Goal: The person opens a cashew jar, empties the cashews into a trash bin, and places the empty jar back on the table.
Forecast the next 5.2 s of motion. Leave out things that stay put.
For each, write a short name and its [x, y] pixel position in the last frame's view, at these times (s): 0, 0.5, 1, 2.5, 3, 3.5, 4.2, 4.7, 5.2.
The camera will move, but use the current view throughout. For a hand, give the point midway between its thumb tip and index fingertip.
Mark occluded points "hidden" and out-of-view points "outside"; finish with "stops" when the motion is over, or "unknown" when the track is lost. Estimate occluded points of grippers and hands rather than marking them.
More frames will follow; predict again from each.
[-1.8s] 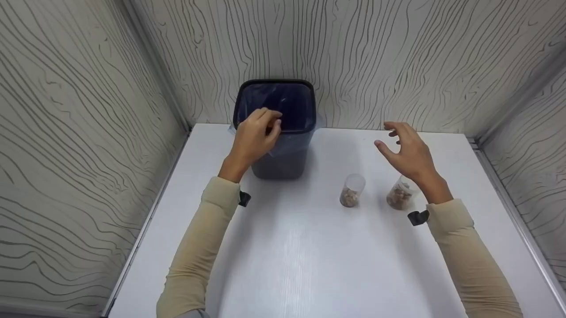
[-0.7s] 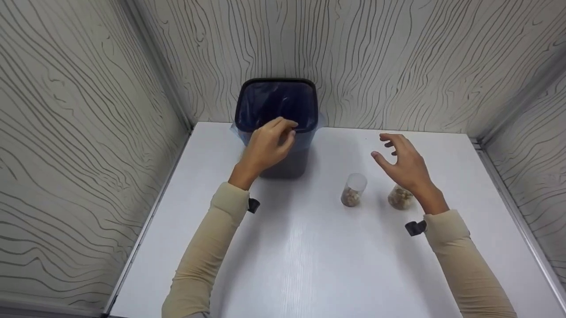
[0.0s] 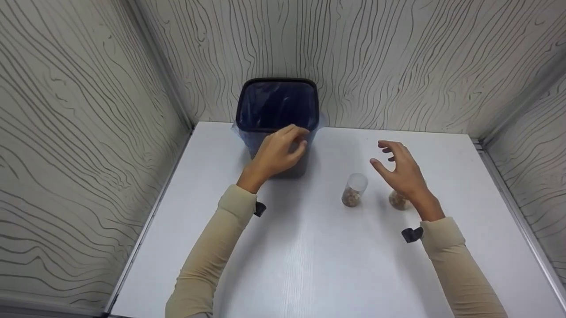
left hand: [314, 146] [320, 152] [330, 156] [355, 171] [356, 176] [361, 181] [366, 189] [363, 190] [362, 192]
right hand: [381, 159] [379, 166] [375, 172] [364, 185] [362, 188] [360, 189] [361, 193] stops

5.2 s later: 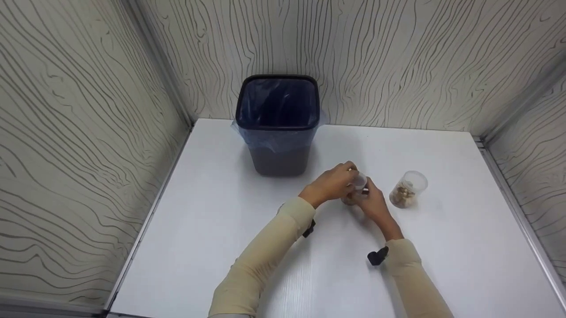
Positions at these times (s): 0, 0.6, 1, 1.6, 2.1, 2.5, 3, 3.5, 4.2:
small clear cashew jar: [356, 190] [355, 189] [357, 185] [357, 178] [356, 174] [354, 172] [351, 171] stops
translucent jar lid: [359, 180] [358, 179] [357, 176] [352, 170] [350, 167] [348, 165] [345, 164] stops
left hand: [363, 190] [362, 186] [362, 183] [362, 176] [362, 173] [362, 171] [359, 172] stops
right hand: [360, 192] [359, 190] [358, 187] [355, 184] [354, 181] [354, 180] [352, 180] [349, 180] [347, 178]

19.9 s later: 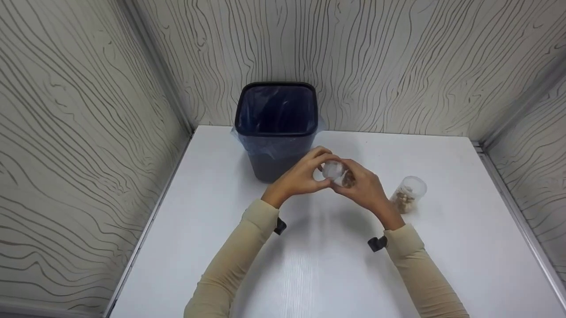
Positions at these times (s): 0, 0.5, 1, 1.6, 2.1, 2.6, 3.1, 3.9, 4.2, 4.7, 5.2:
translucent jar lid: [332, 170] [331, 168] [331, 167] [331, 167] [331, 166] [325, 166] [320, 168] [316, 171] [314, 173] stops
left hand: [343, 178] [343, 175] [342, 175] [339, 174] [336, 173] [334, 175] [333, 176] [330, 179] stops

